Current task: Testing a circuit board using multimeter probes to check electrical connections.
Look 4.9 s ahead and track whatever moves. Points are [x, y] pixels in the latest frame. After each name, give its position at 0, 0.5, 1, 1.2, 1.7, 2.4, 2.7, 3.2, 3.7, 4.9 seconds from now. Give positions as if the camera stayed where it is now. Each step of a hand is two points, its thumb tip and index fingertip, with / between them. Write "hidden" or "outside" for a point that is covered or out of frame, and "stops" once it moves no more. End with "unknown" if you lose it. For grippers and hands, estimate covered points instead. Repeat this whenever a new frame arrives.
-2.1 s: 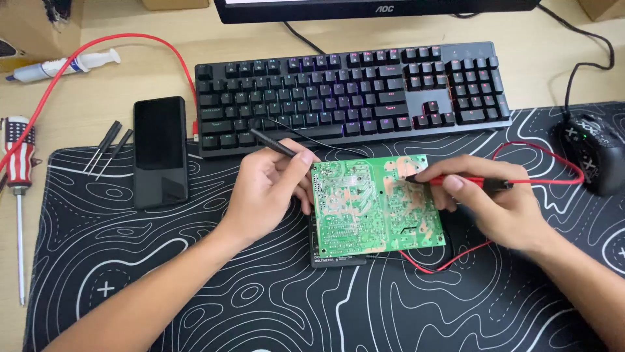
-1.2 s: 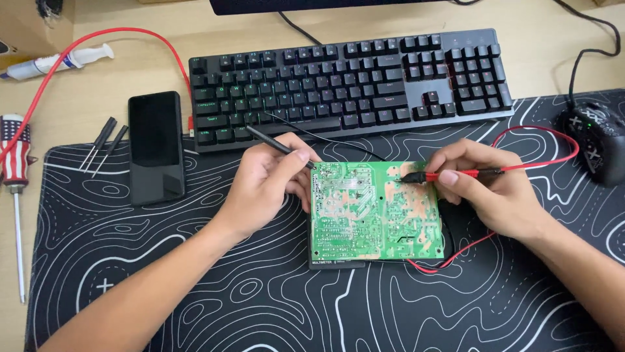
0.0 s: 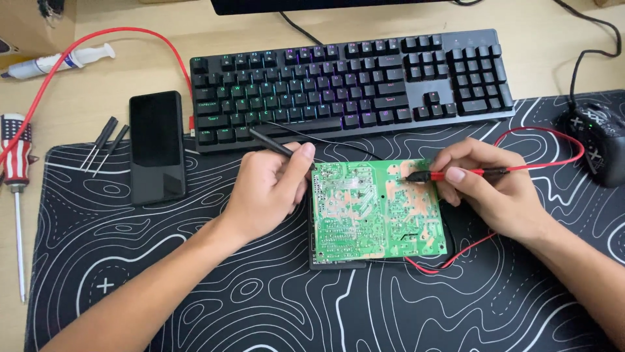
red multimeter probe: [456, 174] [454, 174] [453, 175] [455, 174] [453, 173] [446, 197] [444, 202] [436, 207] [439, 206] [438, 202]
right hand: [447, 170]/[434, 170] [445, 170]/[431, 171] [445, 171]/[433, 172] [447, 168]/[434, 170] [445, 168]/[433, 169] [436, 197]/[429, 184] [435, 202]/[426, 191] [432, 216]/[424, 195] [436, 211]/[426, 194] [438, 204]/[425, 189]

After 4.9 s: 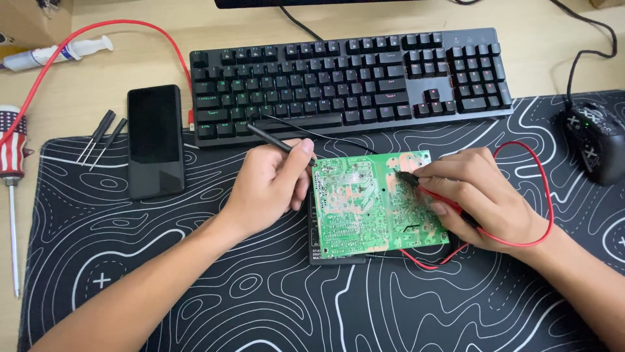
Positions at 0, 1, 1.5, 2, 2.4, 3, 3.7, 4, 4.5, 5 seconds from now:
red multimeter probe: [438, 199] [434, 201] [461, 176] [472, 164] [469, 163] [467, 163] [464, 166] [460, 177] [462, 175] [456, 169]
left hand: [309, 145]/[306, 192] [310, 145]/[302, 199] [310, 144]/[300, 201] [306, 142]/[290, 191] [308, 145]/[292, 198] stops
right hand: [438, 202]/[425, 186] [433, 200]/[422, 188] [463, 168]/[442, 163] [456, 172]/[447, 166] [454, 166]/[442, 165] [454, 165]/[442, 165] [450, 167]/[439, 165] [444, 182]/[433, 177] [446, 176]/[437, 174] [443, 173]/[432, 170]

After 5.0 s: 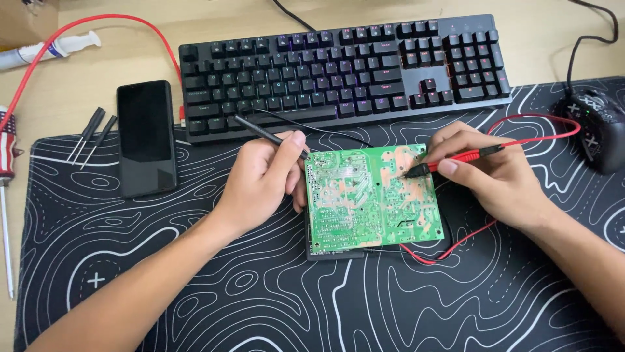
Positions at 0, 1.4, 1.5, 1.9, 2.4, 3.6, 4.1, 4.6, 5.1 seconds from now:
red multimeter probe: [454, 160] [430, 143] [430, 144] [431, 151] stops
right hand: [441, 165]/[429, 162] [418, 151]/[416, 165] [419, 153]/[418, 166] [418, 161]/[415, 174] [419, 163]/[416, 176] [419, 160]/[413, 172] [418, 160]/[412, 172] [421, 157]/[408, 173] [420, 153]/[409, 169]

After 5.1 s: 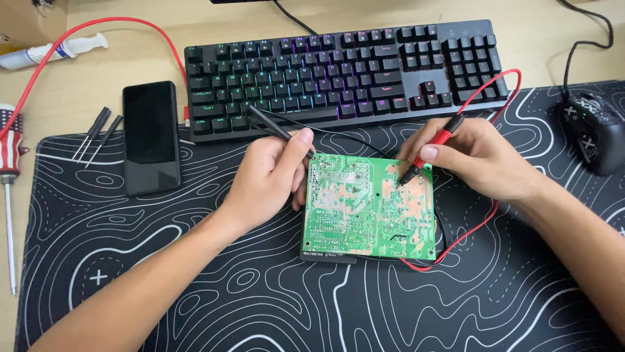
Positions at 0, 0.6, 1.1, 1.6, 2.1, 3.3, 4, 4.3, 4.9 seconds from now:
red multimeter probe: [432, 149] [434, 150] [439, 155] [442, 156] [445, 158] [445, 166] [447, 175] stops
right hand: [421, 152]/[410, 168] [420, 156]/[409, 171] [427, 164]/[414, 172] [429, 167]/[411, 171] [428, 174]/[417, 167] [425, 183]/[413, 171] [427, 191]/[415, 181] stops

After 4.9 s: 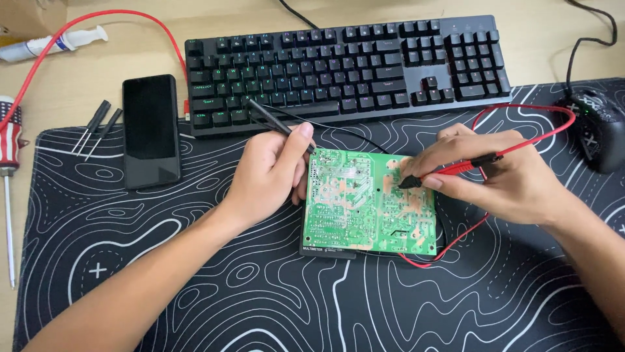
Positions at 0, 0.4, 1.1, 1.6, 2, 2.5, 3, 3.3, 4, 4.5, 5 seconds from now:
green circuit board: [370, 201] [370, 200] [378, 194] [374, 195] [381, 194] [378, 193] [378, 194] [377, 193] [377, 193] [369, 201] [374, 192]
red multimeter probe: [449, 170] [451, 169] [432, 178] [407, 206] [415, 191] [414, 187] [412, 195] [409, 195] [422, 129] [409, 141] [441, 127]
black multimeter probe: [275, 120] [276, 120] [269, 136] [264, 134] [280, 131] [267, 137] [270, 137] [266, 135] [266, 133] [260, 133] [261, 138]
left hand: [309, 130]/[296, 190] [310, 129]/[296, 190] [304, 136]/[298, 189] [299, 135]/[299, 191] [312, 136]/[299, 175] [301, 138]/[305, 175] [303, 141]/[299, 184] [300, 138]/[298, 186] [301, 134]/[297, 186] [295, 134]/[293, 180] [299, 140]/[298, 184]
right hand: [428, 186]/[417, 178] [429, 182]/[421, 177] [430, 186]/[412, 182] [411, 219]/[386, 205] [420, 196]/[397, 186] [422, 192]/[395, 182] [414, 204]/[393, 193] [413, 207]/[390, 192] [420, 250]/[408, 129] [407, 263]/[392, 148] [428, 217]/[427, 110]

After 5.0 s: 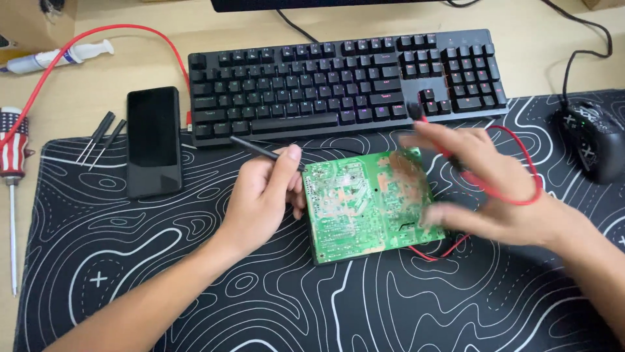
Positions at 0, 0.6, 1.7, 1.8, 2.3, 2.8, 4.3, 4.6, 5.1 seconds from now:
red multimeter probe: [438, 140] [415, 198] [400, 214] [398, 216] [396, 220] [399, 217] [391, 231] [393, 229] [395, 228]
right hand: [427, 229]/[424, 124] [426, 203]/[399, 194] [408, 228]/[387, 212] [407, 229]/[385, 213] [407, 233]/[383, 218] [408, 229]/[386, 213] [399, 246]/[377, 227] [402, 241]/[378, 226] [405, 237]/[381, 222]

